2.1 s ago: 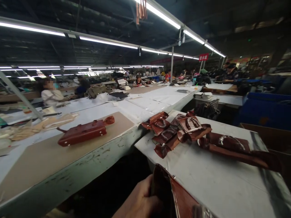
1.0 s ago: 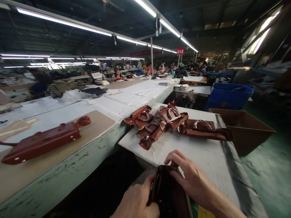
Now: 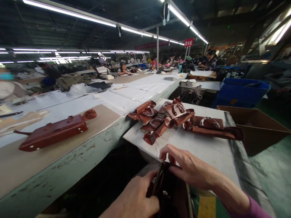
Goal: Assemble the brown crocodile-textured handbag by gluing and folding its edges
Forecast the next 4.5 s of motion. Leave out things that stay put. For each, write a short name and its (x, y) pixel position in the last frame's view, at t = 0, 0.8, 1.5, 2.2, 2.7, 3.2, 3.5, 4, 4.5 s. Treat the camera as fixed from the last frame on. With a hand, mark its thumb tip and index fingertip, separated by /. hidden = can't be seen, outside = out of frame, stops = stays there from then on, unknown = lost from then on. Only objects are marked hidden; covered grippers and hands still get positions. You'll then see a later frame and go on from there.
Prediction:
brown crocodile-textured handbag: (172, 194) (167, 206) (166, 204) (163, 189) (172, 190) (178, 198) (182, 200) (176, 194) (179, 194)
left hand: (161, 200)/(170, 184) (156, 217)/(159, 188) (159, 195)/(156, 187) (152, 169)/(144, 183) (157, 169)/(158, 176) (167, 177)/(169, 172) (171, 174)/(174, 172) (166, 166)/(170, 171) (166, 165)/(170, 173)
right hand: (175, 168)/(163, 163) (162, 169)/(164, 170) (159, 169)/(160, 171) unknown

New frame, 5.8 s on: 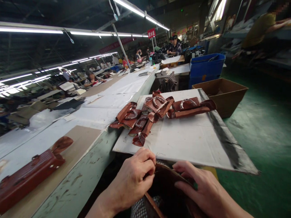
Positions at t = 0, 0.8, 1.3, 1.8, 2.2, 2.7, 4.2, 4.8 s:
brown crocodile-textured handbag: (167, 193) (167, 188) (167, 189) (168, 189) (169, 190) (175, 192) (164, 196) (161, 196)
left hand: (150, 172)/(150, 180) (155, 165)/(157, 172) (156, 166)/(158, 171) (157, 167)/(160, 170) (156, 169)/(161, 171) (158, 164)/(158, 173) (152, 185)/(147, 164) (145, 171)/(151, 173)
right hand: (181, 184)/(174, 174) (179, 181)/(174, 175) (178, 181)/(171, 174) (178, 180)/(171, 173) (178, 178)/(171, 173) (180, 176)/(176, 181) (159, 171)/(157, 176) (158, 172)/(158, 176)

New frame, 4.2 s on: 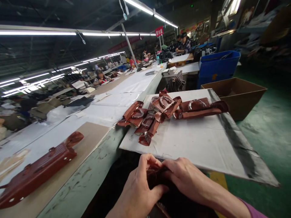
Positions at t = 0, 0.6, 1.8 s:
left hand: (161, 186)/(156, 164) (153, 171)/(160, 174) (158, 171)/(161, 179)

